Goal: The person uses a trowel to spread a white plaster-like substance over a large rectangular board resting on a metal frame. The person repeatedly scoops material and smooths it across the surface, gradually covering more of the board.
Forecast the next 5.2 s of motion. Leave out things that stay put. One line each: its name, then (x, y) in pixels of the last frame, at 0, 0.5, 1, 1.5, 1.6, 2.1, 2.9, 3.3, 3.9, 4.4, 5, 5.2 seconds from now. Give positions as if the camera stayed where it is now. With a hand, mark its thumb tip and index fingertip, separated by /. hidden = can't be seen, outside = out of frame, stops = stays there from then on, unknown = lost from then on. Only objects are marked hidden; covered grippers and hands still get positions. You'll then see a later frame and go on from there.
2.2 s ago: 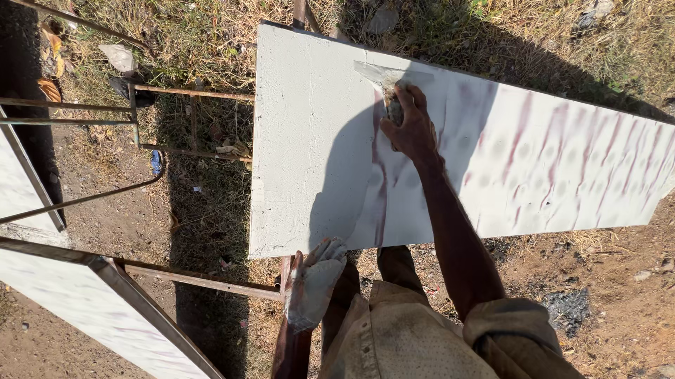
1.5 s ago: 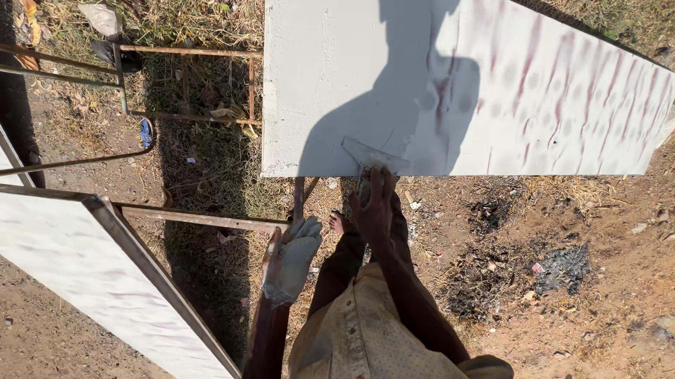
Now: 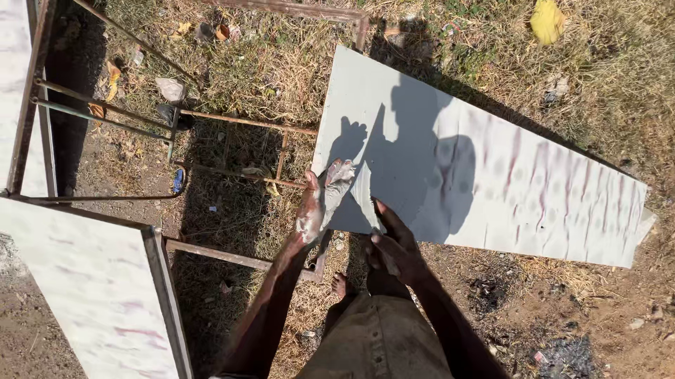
wide plaster trowel: (364, 195) (380, 95) (359, 74) (359, 80) (353, 75) (348, 70) (328, 203) (315, 248) (373, 248) (422, 218) (442, 93) (437, 90)
left hand: (307, 169)/(342, 158) (267, 176)/(298, 163) (271, 231)/(298, 222) (266, 237)/(293, 227) (261, 242)/(288, 231) (264, 258)/(280, 243) (234, 285)/(263, 268) (267, 254)/(270, 237) (277, 214)/(327, 199) (361, 179)/(393, 180) (326, 213)/(347, 208) (335, 216)/(353, 212)
right hand: (377, 238)/(373, 204) (378, 124)/(390, 104) (353, 100)/(369, 71) (350, 112)/(367, 84) (345, 101)/(364, 73) (339, 98)/(356, 71) (315, 236)/(331, 207) (319, 285)/(329, 250) (376, 286)/(376, 247) (437, 251)/(414, 234) (434, 120)/(447, 93) (429, 119)/(443, 89)

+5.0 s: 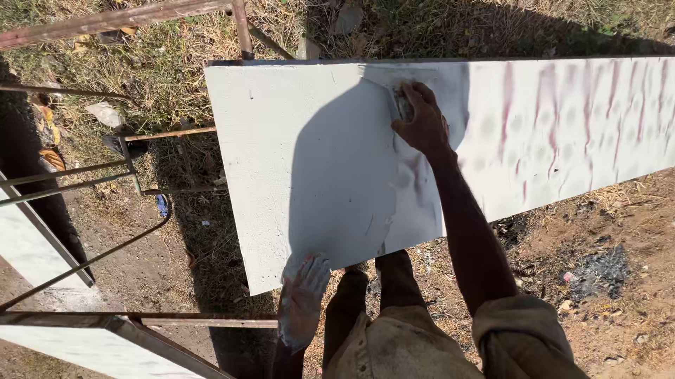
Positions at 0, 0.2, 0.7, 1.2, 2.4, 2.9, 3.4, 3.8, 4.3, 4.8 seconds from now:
wide plaster trowel: (400, 87) (393, 85) (399, 124) (399, 213) (357, 308) (443, 149) (384, 78) (252, 72) (286, 63) (312, 273)
left hand: (283, 276)/(309, 256) (293, 278)/(317, 259) (297, 274)/(321, 255) (292, 285)/(319, 263) (193, 296)/(242, 256) (209, 244)/(261, 212) (220, 293)/(258, 259) (218, 318)/(249, 277) (231, 328)/(260, 284) (204, 350)/(227, 301)
right hand: (396, 125)/(407, 85) (390, 125)/(400, 82) (395, 157)/(404, 117) (383, 246)/(406, 219) (355, 344)/(358, 296) (450, 171)/(436, 159) (391, 88)/(370, 79) (270, 97)/(251, 88) (308, 83)/(291, 69) (337, 279)/(316, 264)

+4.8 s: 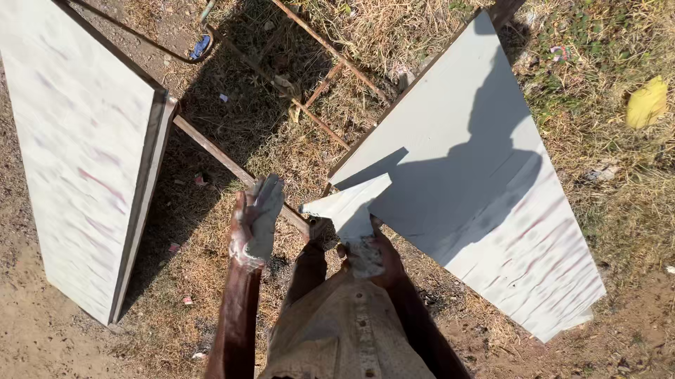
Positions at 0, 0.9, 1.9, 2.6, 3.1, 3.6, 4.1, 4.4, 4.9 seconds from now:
wide plaster trowel: (352, 216) (409, 176) (440, 31) (356, 147) (341, 259) (331, 243) (389, 234) (414, 225) (503, 119)
left hand: (236, 196)/(264, 177) (241, 177)/(281, 176) (255, 182)/(290, 183) (250, 189)/(282, 188) (275, 199)/(307, 194) (263, 171)/(319, 162) (374, 131)/(402, 172) (379, 166)/(401, 189) (337, 193)/(349, 194)
right hand: (373, 235)/(357, 212) (395, 198)/(410, 172) (412, 62)/(449, 43) (339, 174)/(364, 156) (351, 306)/(348, 253) (330, 288)/(343, 252) (412, 254)/(381, 246) (434, 255)/(412, 243) (480, 141)/(511, 122)

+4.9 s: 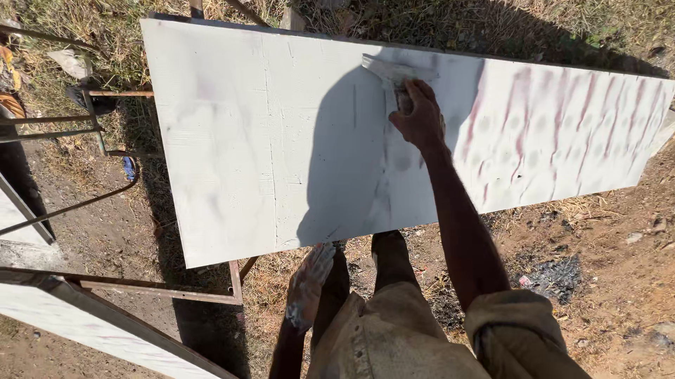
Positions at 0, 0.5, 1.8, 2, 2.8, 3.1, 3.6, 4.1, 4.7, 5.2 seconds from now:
wide plaster trowel: (400, 80) (393, 64) (335, 283) (320, 318) (295, 72) (287, 63) (293, 85) (317, 276) (302, 358) (379, 276)
left hand: (302, 264)/(318, 245) (317, 274)/(329, 255) (294, 259)/(314, 244) (302, 242)/(336, 230) (262, 313)/(292, 290) (267, 310)/(295, 287) (280, 310)/(306, 289) (288, 309)/(304, 285) (279, 293)/(314, 278) (274, 255)/(329, 231)
right hand: (394, 116)/(409, 75) (388, 101)/(401, 63) (337, 317)/(350, 285) (328, 360)/(331, 329) (292, 113)/(307, 74) (288, 102)/(301, 64) (298, 121)/(309, 88) (320, 306)/(323, 275) outside/(323, 369) (396, 313)/(389, 264)

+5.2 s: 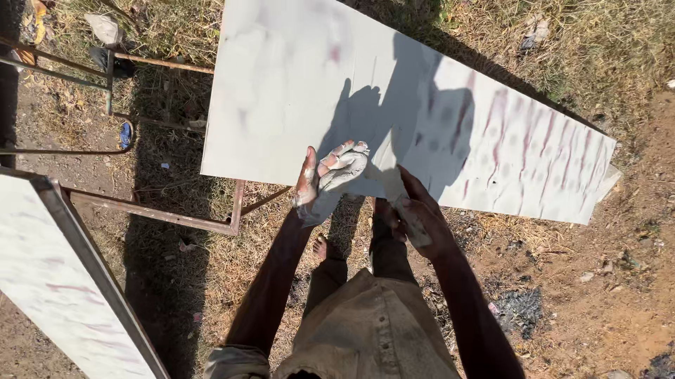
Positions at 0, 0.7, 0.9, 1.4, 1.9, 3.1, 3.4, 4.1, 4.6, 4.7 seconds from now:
wide plaster trowel: (390, 179) (381, 177) (391, 174) (412, 66) (405, 48) (359, 194) (342, 223) (386, 191) (355, 176) (360, 175)
left hand: (305, 146)/(350, 144) (315, 99)/(360, 87) (342, 93)/(386, 98) (327, 166)/(344, 166) (338, 210)/(351, 206) (300, 223)/(314, 221) (320, 190)/(355, 189) (307, 176)/(345, 166) (318, 144)/(348, 133) (304, 134)/(338, 120)
right hand: (405, 204)/(398, 176) (422, 184)/(387, 186) (419, 169)/(386, 164) (412, 93)/(421, 68) (400, 77)/(412, 52) (350, 220)/(368, 193) (347, 262)/(354, 227) (413, 212)/(384, 195) (361, 215)/(367, 177) (370, 210)/(373, 174)

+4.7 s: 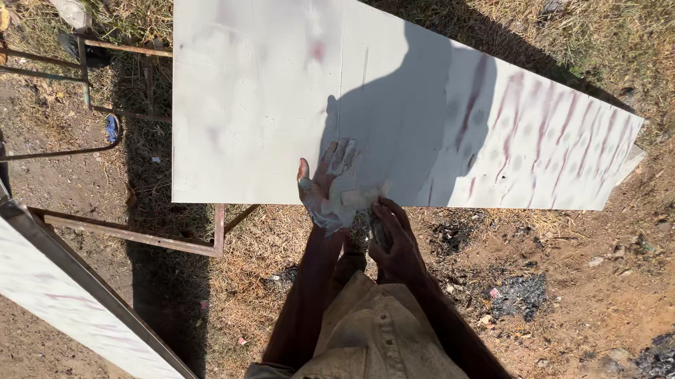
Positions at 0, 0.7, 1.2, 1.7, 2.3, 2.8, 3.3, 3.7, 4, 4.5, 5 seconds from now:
wide plaster trowel: (361, 202) (353, 46) (341, 33) (352, 58) (360, 221) (351, 249) (397, 193) (384, 245) (378, 269) (421, 250) (435, 85)
left hand: (299, 158)/(336, 139) (296, 250)/(326, 235) (303, 252)/(329, 241) (301, 259)/(326, 247) (301, 255)/(313, 240) (312, 204)/(329, 214) (252, 160)/(313, 137) (314, 163)/(377, 163) (337, 190)/(396, 193) (359, 185)/(406, 196) (332, 220)/(350, 217)
right hand: (372, 240)/(375, 202) (352, 78)/(364, 49) (342, 69)/(356, 36) (358, 86)/(366, 62) (367, 253)/(370, 224) (371, 293)/(366, 257) (400, 220)/(393, 183) (409, 255)/(376, 235) (414, 278)/(379, 261) (457, 269)/(425, 254) (438, 116)/(447, 89)

